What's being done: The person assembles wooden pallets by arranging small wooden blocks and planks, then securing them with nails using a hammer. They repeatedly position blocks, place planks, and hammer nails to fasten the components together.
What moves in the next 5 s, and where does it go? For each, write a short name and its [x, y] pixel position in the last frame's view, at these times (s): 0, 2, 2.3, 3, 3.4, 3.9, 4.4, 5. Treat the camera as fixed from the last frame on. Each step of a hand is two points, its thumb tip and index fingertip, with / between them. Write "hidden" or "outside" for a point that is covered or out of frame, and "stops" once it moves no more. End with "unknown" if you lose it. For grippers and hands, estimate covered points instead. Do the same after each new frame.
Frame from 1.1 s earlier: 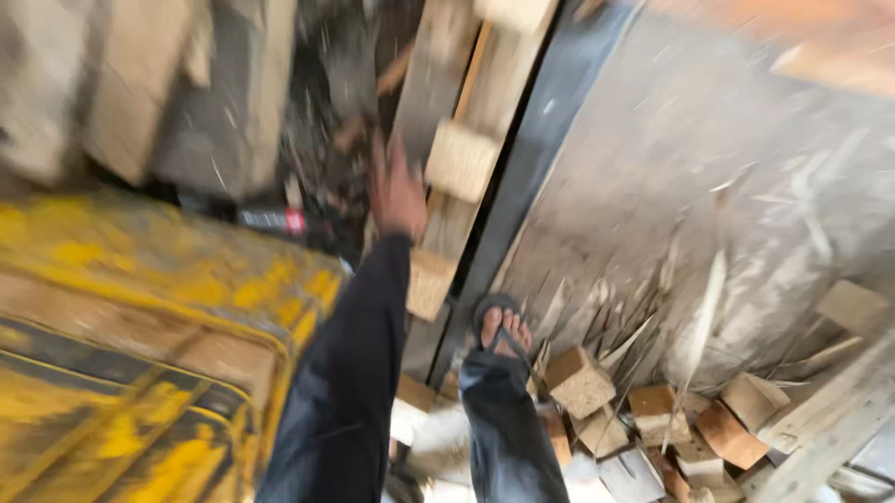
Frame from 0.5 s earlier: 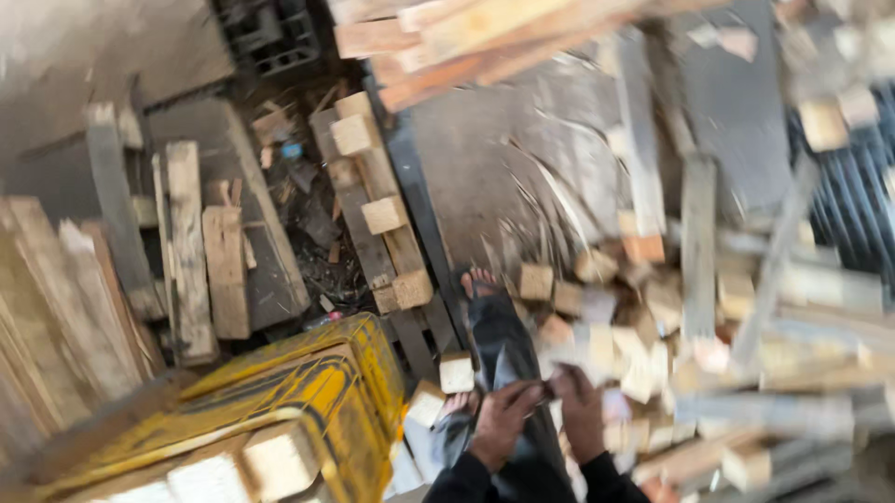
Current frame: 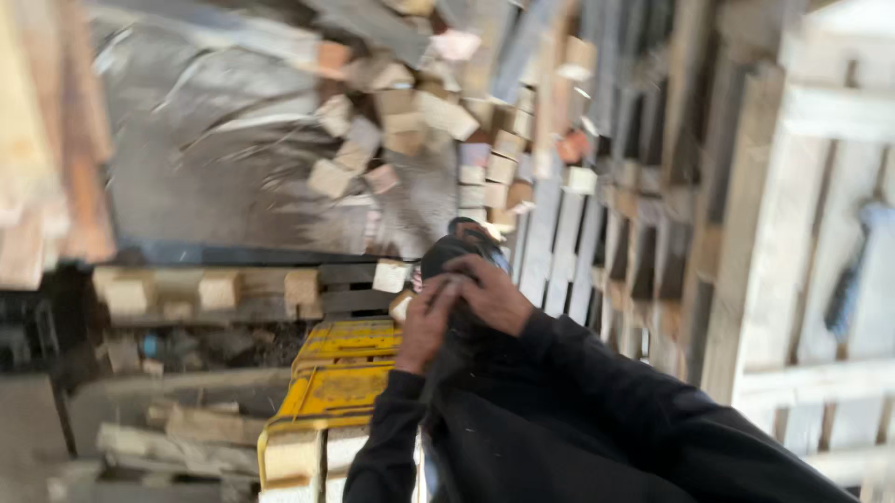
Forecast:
pressed-wood block: hidden [797, 366] [764, 377] [741, 465] [731, 470] [706, 477] [750, 484] [750, 484]
pressed-wood block: hidden [828, 193] [825, 217] [816, 283] [707, 375] [683, 370] [724, 386] [724, 386]
left hand: [453, 289]/[457, 278] [816, 212]/[857, 163] unknown
right hand: [461, 278]/[453, 267] [718, 377]/[787, 374] [695, 364]/[746, 403] [679, 475]/[724, 451] [657, 460]/[709, 452] [650, 475]/[684, 449] [666, 442]/[711, 438] [715, 351]/[714, 349]

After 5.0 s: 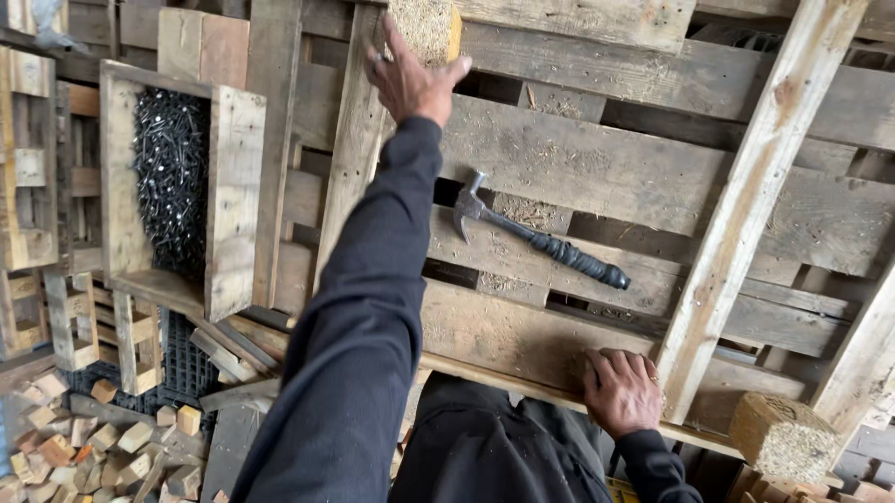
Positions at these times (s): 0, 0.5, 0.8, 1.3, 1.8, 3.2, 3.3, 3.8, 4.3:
pressed-wood block: [424, 28] [467, 141] [496, 330] [480, 353] hidden [509, 399] stops
short weathered wooden plank: [573, 17] [573, 17] [573, 17] [573, 17] [573, 17] [825, 327] [788, 420] [662, 461] [650, 451]
left hand: [469, 59]/[370, 5] [448, 144]/[443, 95] [475, 358]/[491, 279] [481, 373]/[491, 295] [600, 191]/[585, 126] [643, 376]/[646, 291] [606, 413]/[628, 337] [575, 456]/[612, 400] [558, 434]/[593, 388]
right hand: [588, 366]/[591, 351] [587, 364]/[592, 353] [579, 355]/[588, 352] [584, 351]/[592, 345] [584, 163]/[589, 158] [814, 425]/[778, 394] outside/[867, 407] [792, 485]/[794, 472] [763, 481]/[763, 461]

